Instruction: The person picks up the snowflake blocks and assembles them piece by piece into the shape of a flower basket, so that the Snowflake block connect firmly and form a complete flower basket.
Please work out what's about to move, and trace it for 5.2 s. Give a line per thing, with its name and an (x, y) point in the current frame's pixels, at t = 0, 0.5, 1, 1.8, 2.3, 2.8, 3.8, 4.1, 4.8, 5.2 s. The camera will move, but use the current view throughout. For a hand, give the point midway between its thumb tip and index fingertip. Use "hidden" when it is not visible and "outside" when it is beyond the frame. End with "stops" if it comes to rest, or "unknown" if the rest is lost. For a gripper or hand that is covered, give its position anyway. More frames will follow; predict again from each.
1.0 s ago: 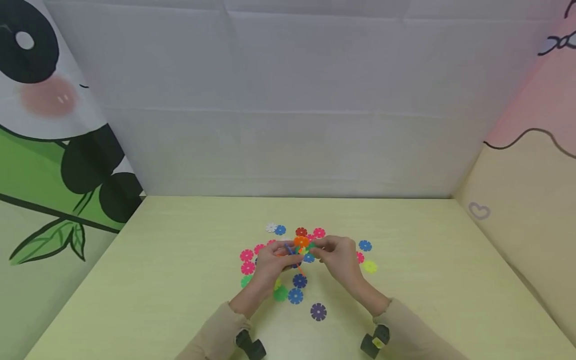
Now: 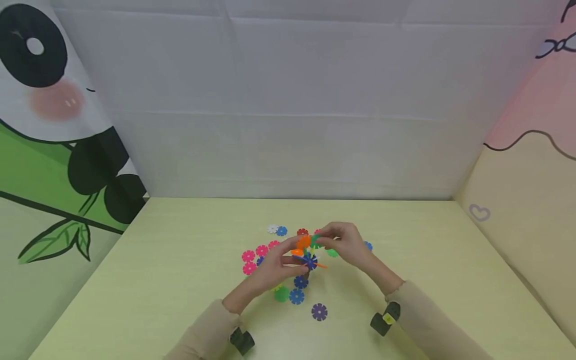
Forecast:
multicolored snowflake block assembly: (308, 255) (301, 248) (294, 255) (236, 245) (235, 249) (269, 250) (297, 250) (281, 254) (281, 252) (292, 250)
dark green snowflake block: (316, 242) (304, 231) (289, 242) (231, 231) (228, 236) (262, 236) (291, 235) (278, 238) (278, 235) (289, 235)
yellow snowflake block: (278, 284) (278, 284) (278, 284) (278, 284) (278, 286) (303, 259) (314, 254) (300, 261) (299, 259) (310, 260)
yellow snowflake block: (371, 267) (371, 267) (371, 267) (371, 267) (371, 267) (371, 267) (371, 267) (371, 267) (363, 261) (325, 238)
left hand: (300, 251) (291, 244) (290, 243) (233, 231) (231, 236) (263, 237) (290, 237) (274, 244) (273, 241) (283, 237)
right hand: (309, 239) (306, 246) (299, 248) (268, 284) (270, 285) (296, 259) (308, 256) (344, 252) (352, 261) (315, 238)

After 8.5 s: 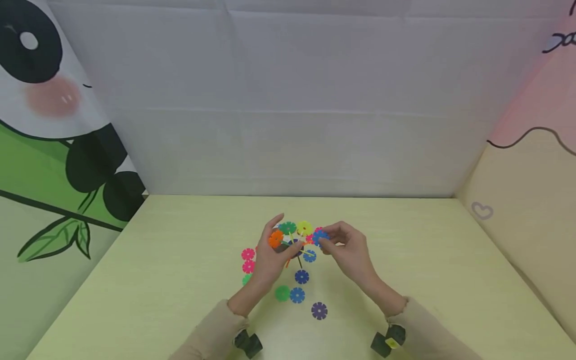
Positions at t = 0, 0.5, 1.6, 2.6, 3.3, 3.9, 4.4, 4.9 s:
multicolored snowflake block assembly: (292, 244) (292, 245) (305, 246) (295, 251) (300, 248) (298, 246) (297, 254) (295, 251)
dark green snowflake block: (288, 228) (289, 230) (291, 244) (278, 251) (284, 247) (282, 245) (281, 253) (278, 250)
yellow snowflake block: (304, 228) (304, 230) (300, 231) (287, 236) (293, 234) (290, 232) (290, 238) (286, 236)
blue snowflake block: (320, 237) (317, 238) (314, 226) (303, 230) (308, 229) (305, 226) (305, 234) (303, 231)
pink snowflake block: (360, 245) (360, 245) (360, 245) (340, 239) (324, 233) (326, 228) (313, 241) (311, 238)
left hand: (285, 227) (288, 230) (299, 233) (285, 238) stops
right hand: (312, 237) (308, 239) (323, 226) (330, 240) (313, 234) (315, 227) (306, 240) (304, 239)

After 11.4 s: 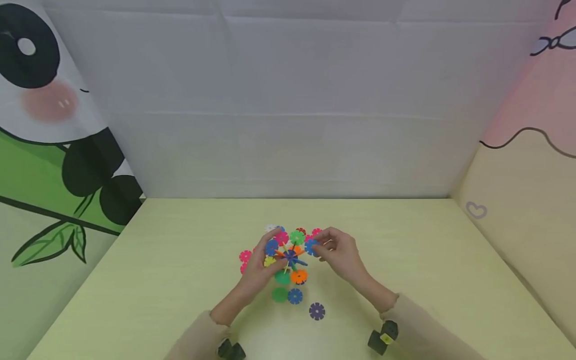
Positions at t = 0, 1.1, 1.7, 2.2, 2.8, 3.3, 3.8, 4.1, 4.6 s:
multicolored snowflake block assembly: (288, 257) (294, 254) (300, 267) (272, 257) (271, 259) (290, 260) (293, 258) stops
dark green snowflake block: (283, 277) (291, 275) (309, 287) (280, 274) (279, 276) (299, 278) (305, 277) (307, 277) (310, 276)
yellow snowflake block: (269, 261) (277, 262) (292, 287) (265, 275) (265, 277) (284, 281) (289, 280) (292, 281) (296, 281)
blue snowflake block: (271, 247) (276, 247) (281, 269) (253, 258) (252, 261) (269, 264) (273, 265) (275, 266) (278, 267)
pink snowflake block: (282, 238) (285, 235) (282, 257) (255, 247) (254, 250) (270, 252) (273, 251) (275, 251) (277, 254)
light green snowflake block: (297, 237) (300, 233) (293, 247) (265, 238) (264, 241) (280, 240) (283, 239) stops
blue snowflake block: (311, 247) (309, 243) (307, 247) (279, 238) (279, 240) (295, 239) stops
purple snowflake block: (317, 311) (317, 311) (317, 311) (317, 311) (320, 309) (314, 246) stops
left hand: (277, 242) (284, 238) (289, 253) (261, 244) (260, 246) (277, 246) (282, 246) stops
right hand: (305, 244) (302, 244) (301, 246) (305, 298) (313, 306) (307, 247) (304, 245) stops

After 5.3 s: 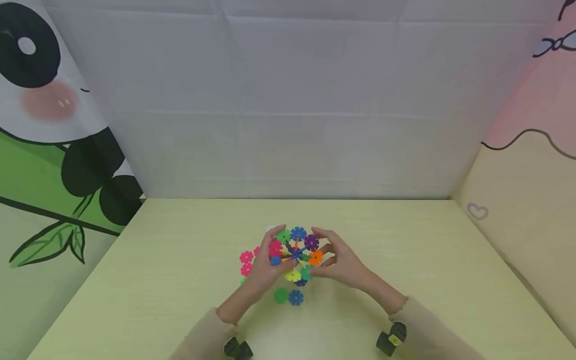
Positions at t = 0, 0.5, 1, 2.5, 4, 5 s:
multicolored snowflake block assembly: (296, 254) (297, 254) (298, 253) (302, 251) (265, 264) (288, 271)
dark green snowflake block: (307, 272) (309, 270) (311, 267) (314, 239) hidden hidden
yellow snowflake block: (293, 275) (299, 271) (300, 271) (296, 240) hidden hidden
blue snowflake block: (275, 260) (278, 263) (279, 262) (282, 249) hidden hidden
blue snowflake block: (298, 234) (300, 236) (300, 237) hidden hidden (290, 291)
purple snowflake block: (311, 242) (312, 244) (313, 241) hidden hidden (303, 281)
pink snowflake block: (318, 234) (318, 234) (318, 234) hidden (319, 234) (306, 240)
left hand: (284, 243) (285, 247) (285, 247) (290, 253) (259, 254) (274, 254)
right hand: (302, 248) (301, 254) (305, 265) (303, 252) (313, 232) (297, 237)

